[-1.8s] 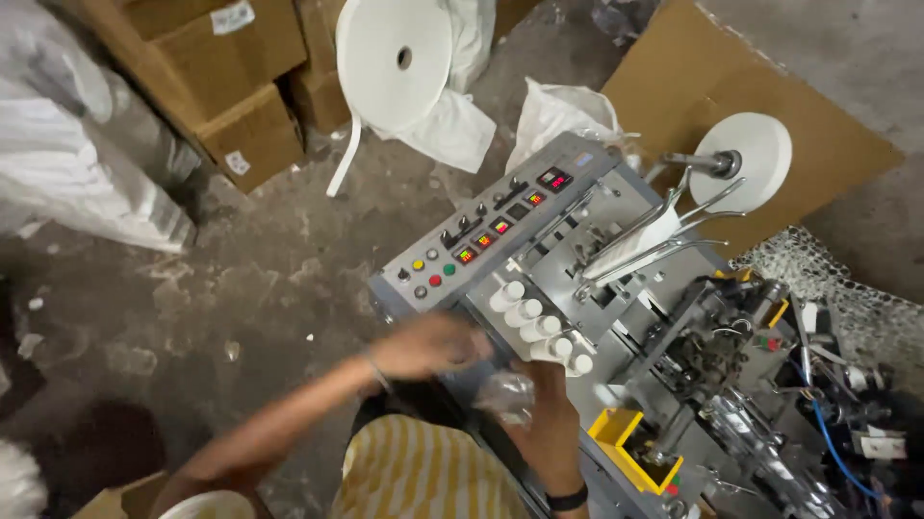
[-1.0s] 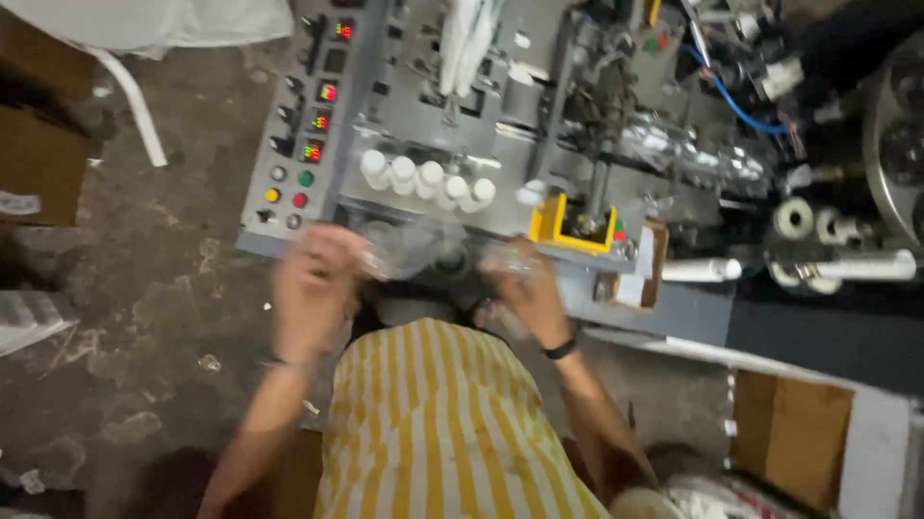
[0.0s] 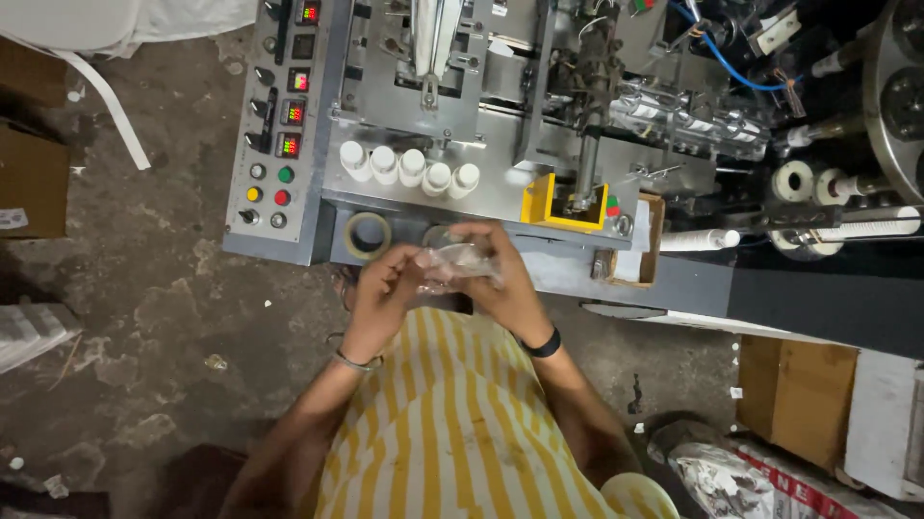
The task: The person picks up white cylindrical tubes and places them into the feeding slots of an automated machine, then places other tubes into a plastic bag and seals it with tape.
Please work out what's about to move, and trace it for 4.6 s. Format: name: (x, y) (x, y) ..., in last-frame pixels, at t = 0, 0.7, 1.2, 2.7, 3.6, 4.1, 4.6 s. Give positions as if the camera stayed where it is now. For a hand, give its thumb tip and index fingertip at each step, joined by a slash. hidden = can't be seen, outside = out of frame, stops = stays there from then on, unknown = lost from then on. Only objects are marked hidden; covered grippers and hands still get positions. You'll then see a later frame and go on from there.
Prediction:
white paper cup stack: (465, 180) (465, 180) (477, 168) outside hidden hidden hidden
white paper cup stack: (436, 179) (436, 179) (436, 179) (436, 179) (436, 179) (436, 179) (437, 145)
clear plastic bag: (459, 265) (422, 233) (480, 216) hidden hidden hidden hidden
clear plastic bag: hidden hidden hidden (508, 249) (375, 231) (440, 231) (442, 129)
left hand: (423, 264)/(432, 261) (407, 266)/(407, 239) (471, 213)/(476, 193) (44, 267)/(21, 249) (295, 254)/(285, 263) (385, 227)/(379, 223) (433, 183)/(438, 165)
right hand: (450, 283)/(452, 235) (461, 283)/(445, 280) (520, 186)/(497, 158) (495, 260)/(492, 228) (486, 249)/(489, 228) (451, 276)/(432, 252) (480, 146)/(465, 128)

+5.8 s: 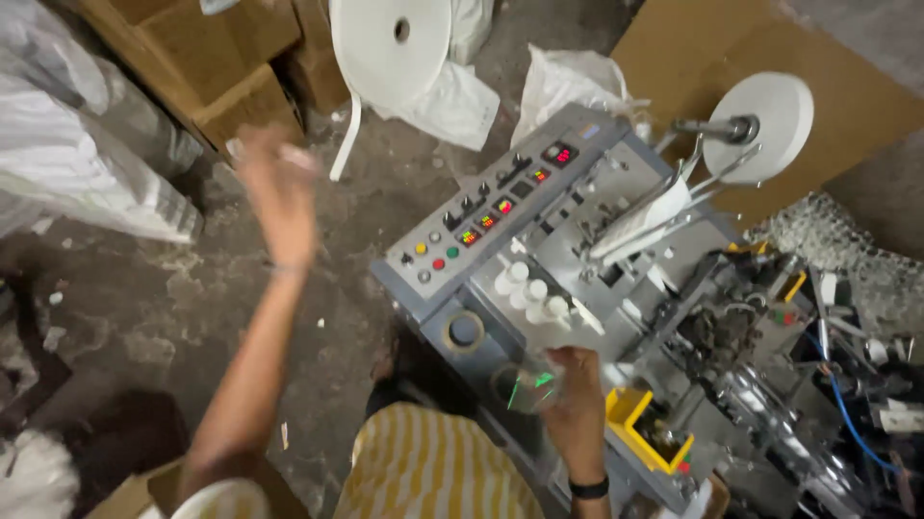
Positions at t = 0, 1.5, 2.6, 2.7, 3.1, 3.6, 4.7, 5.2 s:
white paper cup stack: (549, 310) (549, 310) (549, 310) (549, 310) (541, 288) (549, 379) hidden hidden
clear plastic bag: (536, 383) (522, 374) (515, 352) (503, 361) (535, 287) (531, 380) hidden hidden
clear plastic bag: hidden hidden hidden hidden hidden hidden (522, 356) (564, 366)
left hand: (385, 223)/(389, 211) (500, 350)/(496, 350) (504, 343)/(502, 348) (494, 371)/(493, 373) (519, 318)/(529, 303) (501, 357)/(509, 338) (517, 348)/(498, 348) (543, 363)/(538, 358)
right hand: (530, 380)/(549, 351) (553, 401)/(561, 386) (526, 377)/(521, 377) (499, 387)/(493, 374) (556, 306)/(554, 297) (467, 383)/(465, 369) (502, 368)/(534, 326) (547, 368)/(559, 358)

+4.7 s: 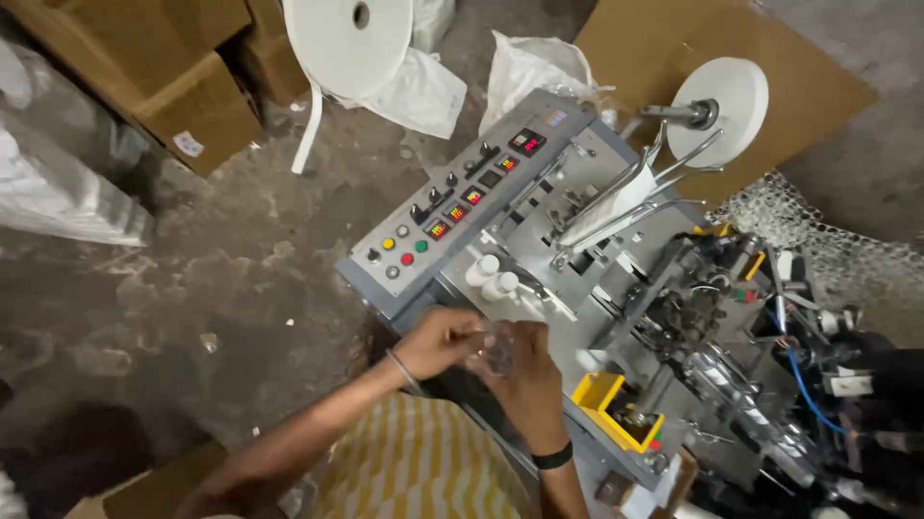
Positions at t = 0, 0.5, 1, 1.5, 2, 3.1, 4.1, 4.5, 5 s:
white paper cup stack: (501, 285) (501, 285) (501, 285) (482, 300) (536, 368) hidden hidden hidden hidden
long white paper cup stack: hidden hidden hidden hidden hidden hidden outside (687, 438) (544, 325)
clear plastic bag: (494, 349) (536, 355) (484, 360) (481, 304) (532, 370) hidden hidden hidden hidden
left hand: (489, 341)/(470, 343) (515, 354)/(510, 349) (466, 365)/(463, 374) (461, 332)/(467, 321) (479, 340)/(486, 313) (443, 317)/(449, 301) (602, 441)/(611, 418) (578, 419)/(580, 403) (444, 365)/(460, 331)
right hand: (475, 362)/(504, 319) (519, 359)/(530, 349) (468, 382)/(462, 379) (484, 318)/(495, 316) (464, 347)/(466, 341) (742, 475)/(758, 475) outside (706, 473)/(727, 443) (517, 324)/(538, 317)

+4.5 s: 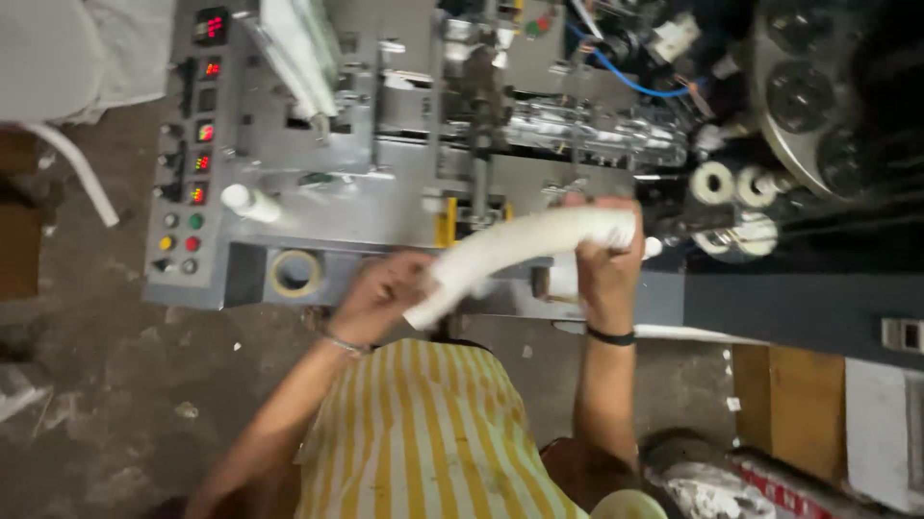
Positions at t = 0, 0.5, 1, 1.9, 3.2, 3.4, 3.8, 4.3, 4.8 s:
long white paper cup stack: (520, 242) (393, 218) (303, 221) (270, 210) stops
white paper cup stack: hidden (316, 301) (272, 299) (336, 263) (300, 216) stops
tall white paper cup stack: (650, 248) (650, 248) (650, 248) (650, 248) (626, 251) (615, 260) (694, 280) (426, 290) (332, 220)
left hand: (433, 292)/(441, 272) (319, 324)/(321, 281) (274, 317)/(267, 292) (282, 275)/(331, 277) (384, 311)/(385, 315) (393, 328)/(393, 321) (479, 296)/(479, 298) (396, 303)/(419, 327) (293, 321)/(294, 310)
right hand: (552, 262)/(563, 219) (376, 234)/(396, 211) (303, 238)/(320, 200) (319, 281)/(327, 256) (601, 267)/(618, 249) (588, 263)/(596, 255) (601, 338)/(633, 251) (433, 290)/(435, 266) (327, 235)/(335, 203)

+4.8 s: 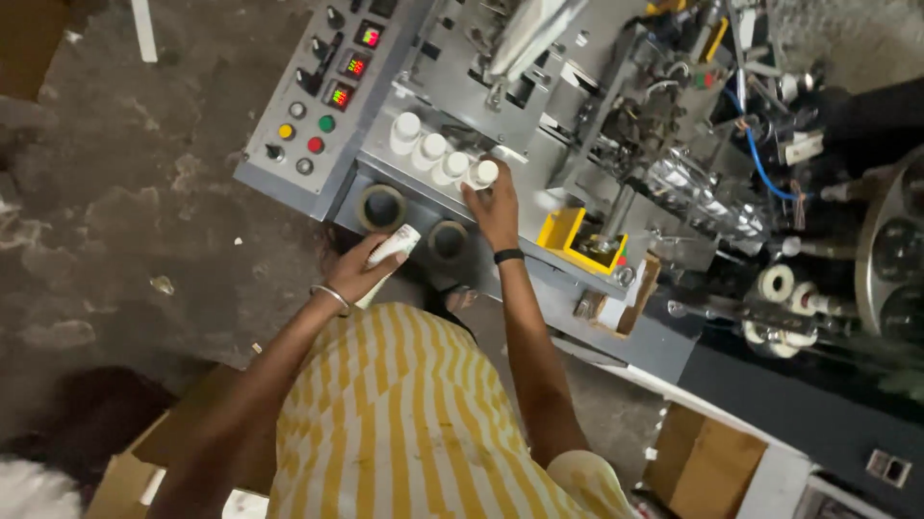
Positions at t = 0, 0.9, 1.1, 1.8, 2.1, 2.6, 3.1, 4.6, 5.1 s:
tall white paper cup stack: (481, 176) (451, 171) (459, 168) (470, 168) stops
white paper cup stack: (385, 258) (394, 253) (390, 249) (420, 245) (468, 213) (484, 167) (504, 178) stops
short white paper cup stack: hidden hidden hidden hidden hidden (414, 220) (458, 239) (553, 274) (553, 274)
clear plastic bag: hidden hidden hidden hidden hidden hidden hidden (626, 262) (666, 295)
left hand: (401, 259)/(395, 246) (409, 246)/(404, 242) (405, 242)/(402, 243) (420, 219)/(442, 236) (420, 218)/(442, 232) (417, 226)/(412, 210) (450, 215)/(457, 231) (511, 286)/(508, 242) (545, 298)/(547, 267)
right hand: (463, 186)/(484, 158) (428, 175)/(444, 151) (449, 180)/(475, 148) (446, 231)/(440, 220) (454, 233)/(473, 201) (469, 182)/(492, 157) (456, 249)/(467, 227) (623, 273)/(629, 271) (666, 304)/(673, 304)

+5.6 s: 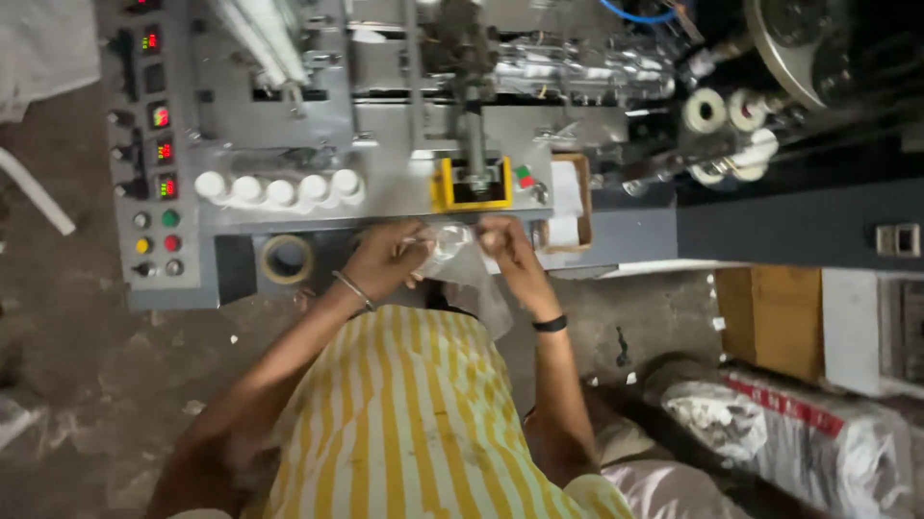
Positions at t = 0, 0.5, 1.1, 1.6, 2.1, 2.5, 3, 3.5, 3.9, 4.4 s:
white paper cup stack: (348, 186) (348, 186) (348, 186) (348, 186) (363, 189) (404, 266) (370, 304) hidden hidden hidden
clear plastic bag: (459, 259) (378, 276) (322, 274) (365, 257) (368, 202) (398, 268) (370, 298) hidden hidden hidden
clear plastic bag: hidden hidden hidden hidden hidden (363, 309) (386, 263) (300, 309) (312, 304) (318, 287)
left hand: (431, 248)/(434, 247) (361, 294)/(364, 291) (339, 306)/(335, 299) (358, 285)/(369, 287) (369, 233)/(370, 221) (372, 270)/(371, 251) (389, 267)/(378, 227) (209, 315)/(184, 288) (301, 305)/(291, 323) (319, 307)/(305, 314)
right hand: (489, 243)/(486, 226) (367, 314)/(379, 254) (357, 326)/(348, 279) (374, 311)/(366, 296) (389, 184)/(372, 171) (370, 299)/(354, 292) (376, 274)/(371, 254) (296, 332)/(280, 279) (298, 338)/(300, 313) (336, 321)/(320, 284)

